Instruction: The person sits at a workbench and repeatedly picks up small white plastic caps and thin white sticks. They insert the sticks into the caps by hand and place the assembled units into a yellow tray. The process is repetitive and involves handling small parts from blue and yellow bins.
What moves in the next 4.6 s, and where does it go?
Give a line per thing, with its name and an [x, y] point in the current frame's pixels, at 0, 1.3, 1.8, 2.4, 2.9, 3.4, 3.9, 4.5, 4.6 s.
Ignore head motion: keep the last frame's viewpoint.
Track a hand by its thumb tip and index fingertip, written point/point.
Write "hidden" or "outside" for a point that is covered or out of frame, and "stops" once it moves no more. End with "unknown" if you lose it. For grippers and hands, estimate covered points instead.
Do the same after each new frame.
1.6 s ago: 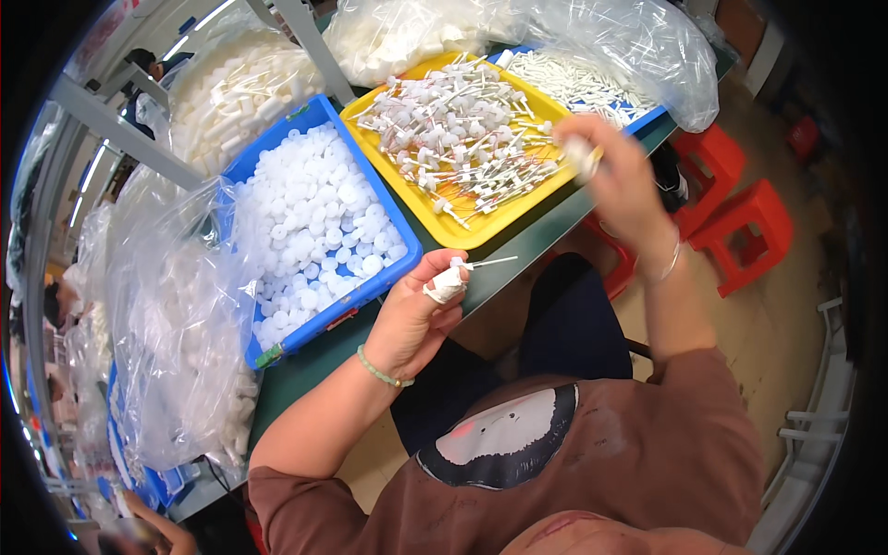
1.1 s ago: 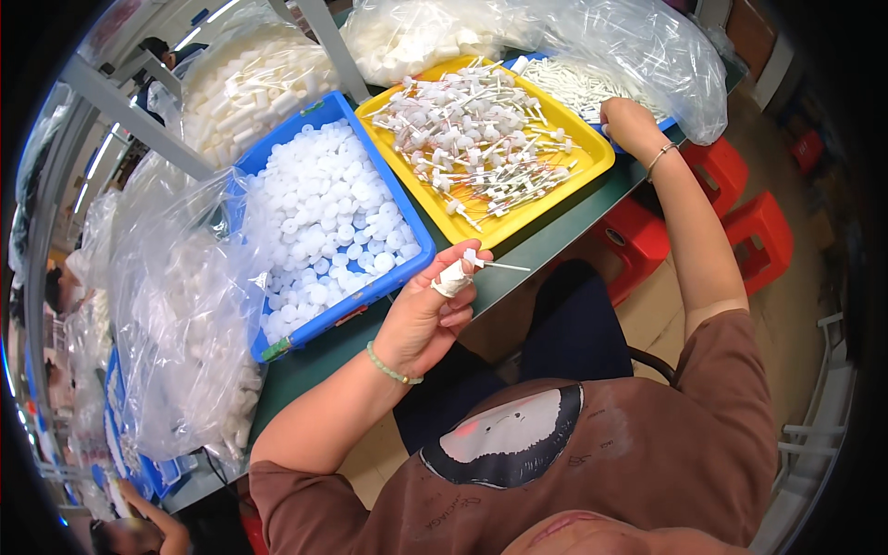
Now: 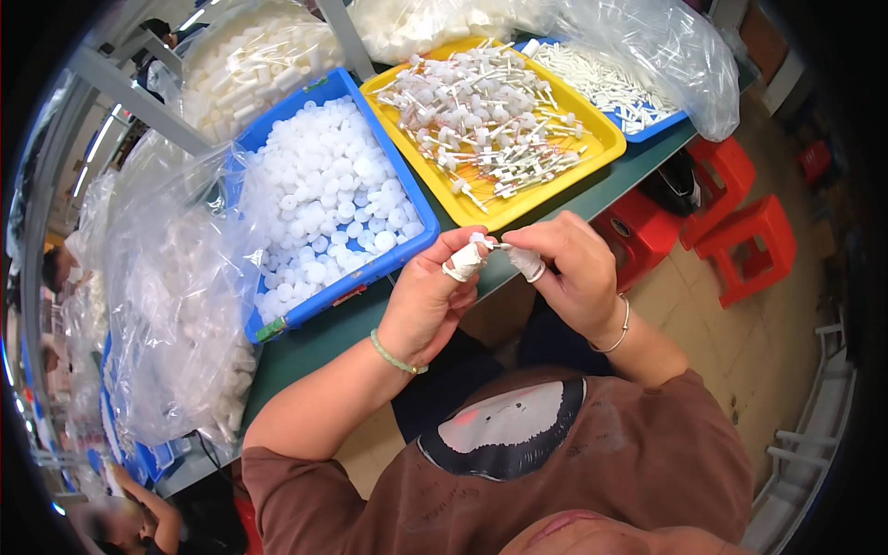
translucent white round cap: hidden [492, 262] [492, 247] [486, 242] [491, 240] [500, 249] [495, 253] [492, 248] [492, 246]
left hand: [476, 249]/[483, 235] [481, 256]/[506, 244] [476, 245]/[499, 224] [463, 241]/[482, 218] [467, 245]/[481, 232] [486, 258]/[494, 230] [487, 263]/[495, 243] [481, 254]/[487, 241] [481, 253]/[486, 237]
right hand: [526, 259]/[519, 239] [461, 158]/[454, 150] [454, 137]/[455, 133] [542, 264]/[544, 248] [537, 269]/[540, 252] [532, 261]/[530, 243] [520, 261]/[517, 259] [510, 263]/[514, 252] [516, 259]/[520, 253]

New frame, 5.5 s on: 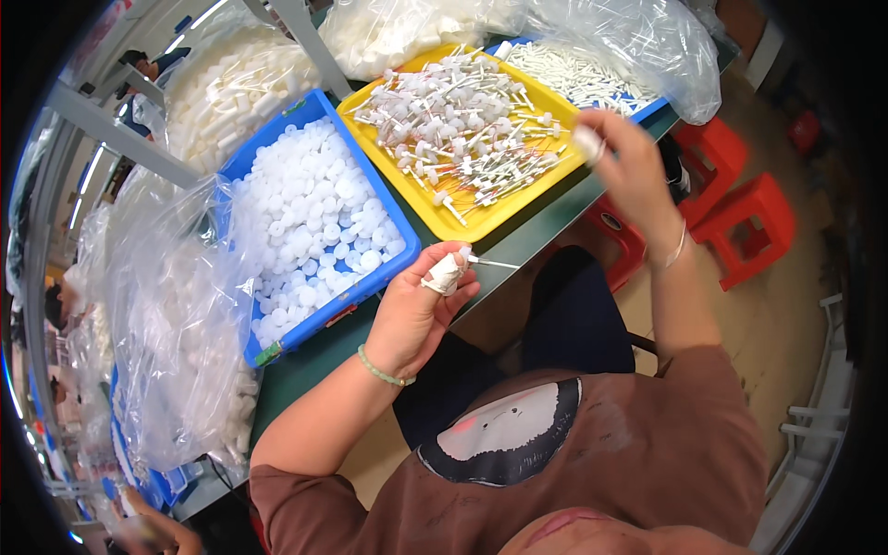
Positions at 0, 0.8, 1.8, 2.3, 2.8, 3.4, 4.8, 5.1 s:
translucent white round cap: [465, 254] [472, 258] [463, 250] [465, 253] [470, 253] [477, 217] hidden hidden
thin white wired stick: [494, 264] [500, 265] [495, 251] [495, 253] [495, 255] [499, 217] hidden hidden
translucent white round cap: hidden hidden hidden hidden hidden [461, 291] [474, 252] [474, 248]
left hand: [452, 260]/[460, 248] [461, 263]/[468, 249] [452, 254]/[464, 239] [457, 255]/[467, 240] [462, 258]/[473, 241] [462, 258]/[485, 245] [457, 257]/[477, 229] [455, 252]/[474, 226]
right hand: [588, 139]/[583, 122] [571, 90]/[557, 76] [531, 260]/[520, 246] [532, 264]/[523, 248] [525, 266]/[514, 250] [522, 225]/[504, 209] [473, 148]/[470, 141] [511, 266]/[509, 252]

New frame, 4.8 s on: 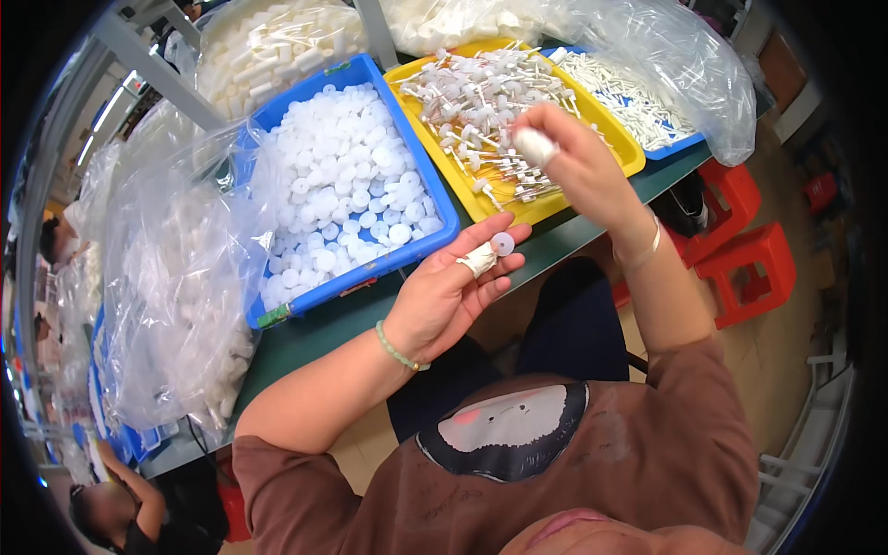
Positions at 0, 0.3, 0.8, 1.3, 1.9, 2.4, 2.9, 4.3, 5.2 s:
thin white wired stick: hidden [561, 254] [556, 256] [554, 257] [549, 255] [547, 253] [537, 250] [535, 257] [534, 249]
right hand: [522, 140]/[518, 133] [540, 264]/[539, 249] [536, 266]/[539, 254] [536, 268]/[537, 255] [539, 264]/[541, 250] [531, 265]/[533, 251] [523, 266]/[522, 259] [646, 111]/[634, 95] [569, 263]/[562, 246]

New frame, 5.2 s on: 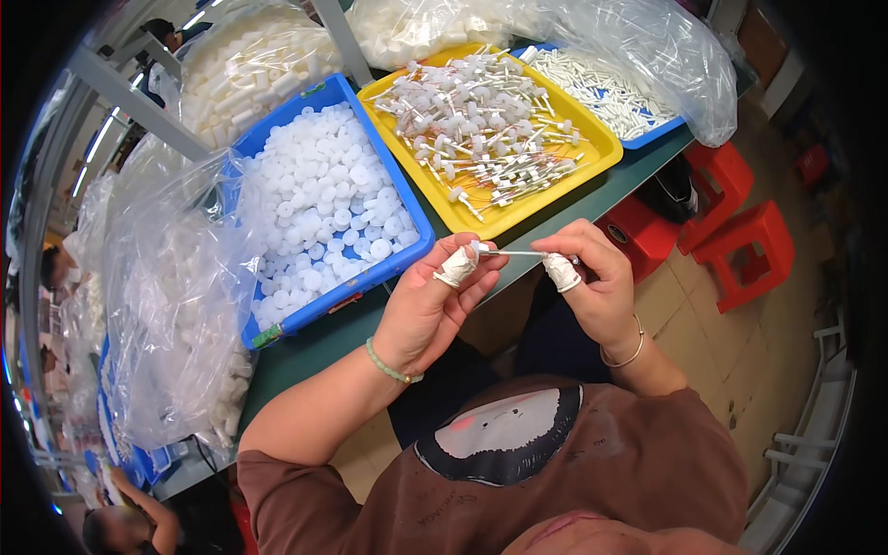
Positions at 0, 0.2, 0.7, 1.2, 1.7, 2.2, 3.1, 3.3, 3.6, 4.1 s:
handful of white caps: hidden hidden hidden hidden hidden hidden [298, 170] [293, 167] [299, 172] [484, 284]
left hand: [464, 252]/[479, 240] [468, 254]/[480, 241] [470, 256]/[485, 237] [413, 237]/[408, 180] [362, 200]/[334, 168] [371, 210]/[352, 178] [286, 150]/[294, 134] [278, 149]/[285, 132] [276, 151]/[292, 142] [495, 239]/[521, 224]
right hand: [550, 263]/[541, 247] [550, 265]/[539, 248] [521, 264]/[505, 244] [529, 80]/[509, 53] [575, 244]/[562, 231] [548, 279]/[535, 269] [541, 292]/[536, 287] [540, 292]/[536, 286] [540, 292]/[541, 286] [561, 245]/[559, 229]

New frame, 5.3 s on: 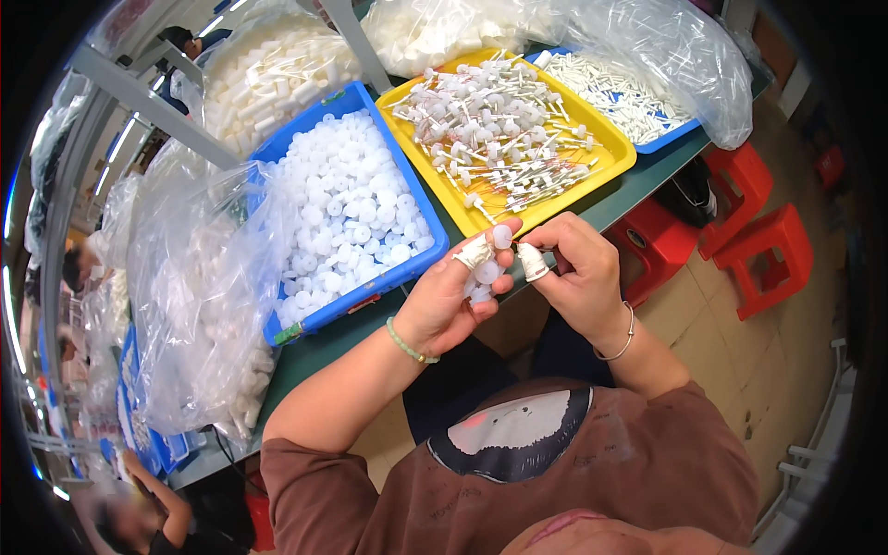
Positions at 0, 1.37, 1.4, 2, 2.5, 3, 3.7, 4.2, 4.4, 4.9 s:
translucent white round cap: [501, 236] [521, 256] [521, 255] [519, 258] [508, 249] [498, 241] stops
thin white wired stick: hidden [537, 258] [537, 257] [530, 265] [540, 252] [530, 249] [530, 246] [528, 242] [529, 245] [513, 241]
left hand: [485, 237]/[512, 227] [509, 264]/[519, 247] [511, 264]/[520, 248] [511, 270]/[520, 252] [503, 253]/[511, 240] [488, 247]/[500, 230] [487, 239]/[500, 226] [481, 238]/[493, 226] [491, 244]/[500, 232] [488, 246]/[500, 229]
right hand: [531, 258]/[535, 245] [544, 269]/[544, 256] [544, 270]/[544, 258] [533, 276]/[535, 258] [629, 118]/[620, 109] [614, 116]/[612, 112] [589, 225]/[573, 209] [567, 255]/[562, 237] [560, 257]/[556, 240] [538, 250]/[527, 239]

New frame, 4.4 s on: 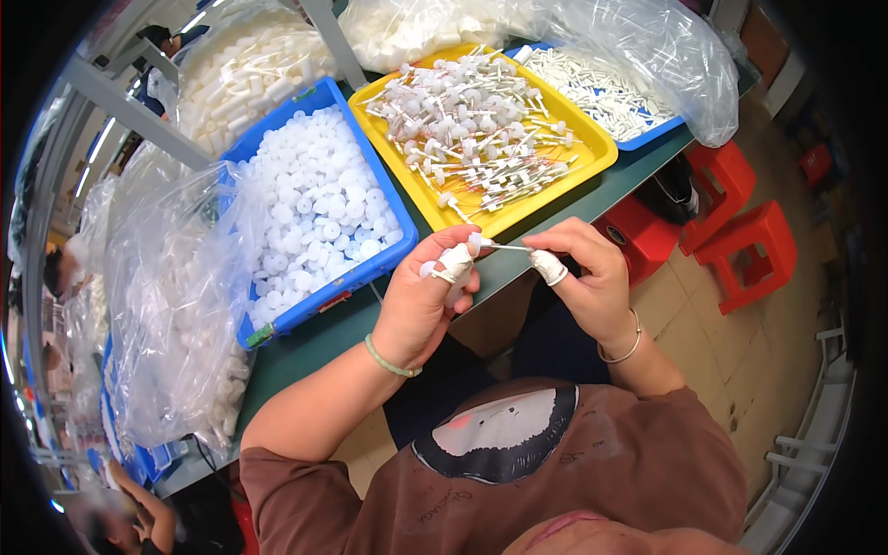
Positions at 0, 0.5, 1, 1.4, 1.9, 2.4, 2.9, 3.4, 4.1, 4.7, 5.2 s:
handful of white caps: [452, 287] [456, 286] [460, 284] [462, 288] [456, 280] [458, 279] [460, 282] [453, 292] [456, 291] [443, 272] [438, 267]
thin white wired stick: hidden hidden hidden hidden [516, 147] [495, 184] [498, 242] [502, 239] [499, 244] [513, 252] [518, 258]
left hand: [466, 245]/[475, 232] [463, 247]/[475, 229] [448, 241]/[489, 246] [459, 249]/[497, 241] [456, 241]/[477, 216] [457, 241]/[474, 213] [460, 241]/[475, 224] [469, 248]/[480, 225] [465, 243]/[477, 225] [478, 266]/[482, 235] [478, 259]/[479, 241]
right hand: [538, 257]/[534, 240] [515, 251]/[503, 240] [503, 107]/[489, 89] [506, 182]/[497, 173] [495, 146]/[489, 141] [508, 194]/[503, 180] [511, 255]/[512, 237] [512, 253]/[515, 236] [505, 259]/[512, 239] [501, 268]/[509, 244] [516, 263]/[512, 251]

